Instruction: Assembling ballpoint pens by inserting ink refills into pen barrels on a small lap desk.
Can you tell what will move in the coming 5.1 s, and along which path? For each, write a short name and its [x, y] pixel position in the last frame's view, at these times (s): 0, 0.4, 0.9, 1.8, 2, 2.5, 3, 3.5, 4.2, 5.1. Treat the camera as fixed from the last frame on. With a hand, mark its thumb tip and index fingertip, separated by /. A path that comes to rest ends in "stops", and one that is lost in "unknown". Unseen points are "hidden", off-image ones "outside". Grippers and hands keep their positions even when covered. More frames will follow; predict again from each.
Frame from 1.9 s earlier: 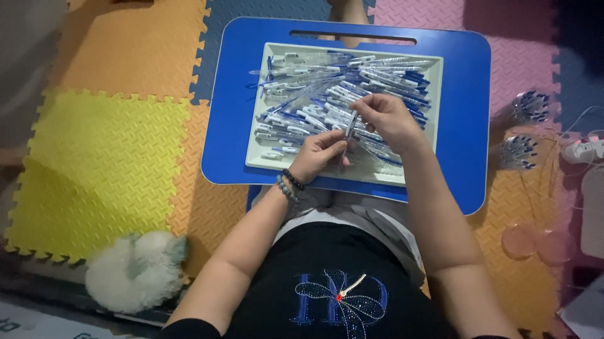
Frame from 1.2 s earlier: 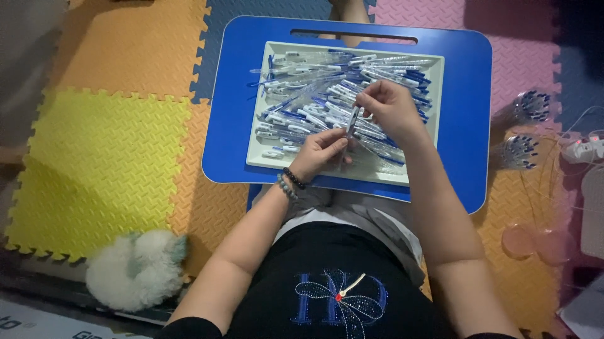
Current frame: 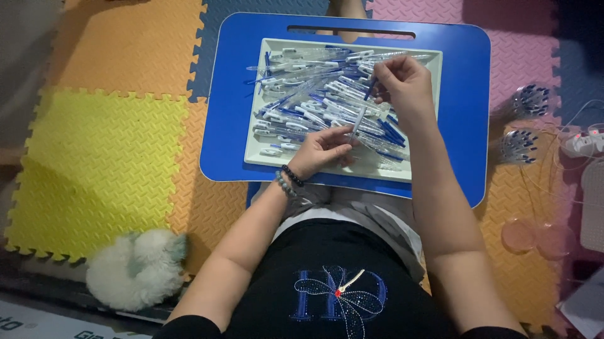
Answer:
clear pen barrel with white clip: [355, 129] [354, 129] [353, 130] [351, 129] [351, 129] [351, 129] [352, 129] [351, 128] [400, 112] hidden
short blue pen insert: [370, 89] [370, 89] [367, 92] [362, 95] [362, 94] [360, 100] hidden hidden hidden hidden
right hand: [377, 66]/[380, 67] [380, 70]/[375, 67] [372, 76]/[373, 73] [362, 83]/[367, 73] [366, 81]/[364, 72] [360, 92]/[365, 84] [360, 96]/[364, 92] [363, 96]/[365, 97] [423, 85]/[430, 79] [528, 154]/[533, 149]

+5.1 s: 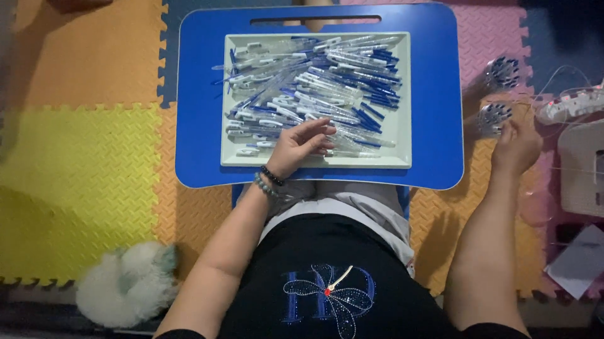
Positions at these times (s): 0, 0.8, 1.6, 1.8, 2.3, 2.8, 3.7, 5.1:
clear pen barrel with white clip: hidden hidden [341, 127] [337, 124] [311, 100] [319, 118] [334, 121] [337, 118]
left hand: [322, 139]/[327, 119] [324, 138]/[329, 120] [321, 133]/[327, 120] [322, 127]/[327, 116] [317, 115]/[319, 99] [321, 130]/[323, 115] [329, 135]/[334, 122] [329, 137]/[333, 119]
right hand: [508, 126]/[512, 121] [392, 111]/[398, 106] [353, 128]/[356, 122] [351, 131]/[356, 125] [393, 115]/[397, 114] [374, 121]/[377, 122] [367, 74]/[359, 75] [357, 91]/[356, 85]

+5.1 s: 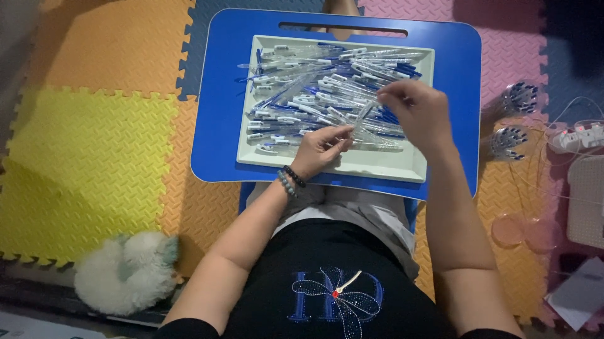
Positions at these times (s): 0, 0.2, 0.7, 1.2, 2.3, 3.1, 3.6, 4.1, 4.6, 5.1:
clear pen barrel with white clip: [358, 123] [355, 124] [348, 114] [343, 108] [336, 114] [339, 117] [344, 117] [353, 121] stops
thin blue ink refill: hidden hidden hidden hidden hidden hidden [337, 58] [394, 53] [375, 74] [362, 93]
left hand: [348, 141]/[354, 124] [347, 140]/[352, 124] [345, 140]/[347, 117] [343, 136]/[342, 115] [339, 141]/[339, 122] [340, 144]/[341, 121] [341, 144]/[345, 121] [348, 148]/[350, 125] stops
right hand: [383, 98]/[383, 93] [409, 88]/[413, 87] [401, 110]/[403, 108] [383, 87]/[384, 84] [354, 74]/[353, 71] [321, 89]/[321, 83] [353, 61]/[357, 55] [397, 47]/[420, 19] [374, 73]/[384, 51] [369, 87]/[369, 79]

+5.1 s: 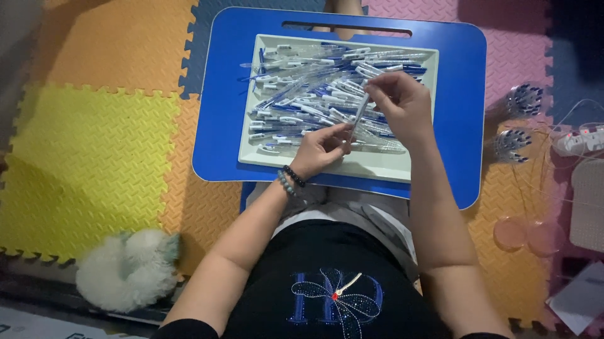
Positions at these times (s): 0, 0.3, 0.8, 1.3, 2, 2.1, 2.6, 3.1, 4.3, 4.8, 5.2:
clear pen barrel with white clip: [357, 121] [357, 121] [361, 120] [352, 121] [346, 121] [345, 119] [340, 115] [352, 122] [358, 124] stops
short blue pen insert: hidden hidden hidden hidden [401, 119] [403, 120] [355, 135] [375, 96] [372, 89] [370, 94] [371, 97]
right hand: [371, 90]/[371, 81] [372, 92]/[371, 87] [379, 88]/[375, 88] [399, 85]/[400, 75] [410, 124]/[411, 118] [412, 124]/[410, 120] [370, 140]/[368, 134] [386, 86]/[389, 82] [379, 85]/[375, 72] [376, 86]/[372, 75] [371, 87]/[376, 78]

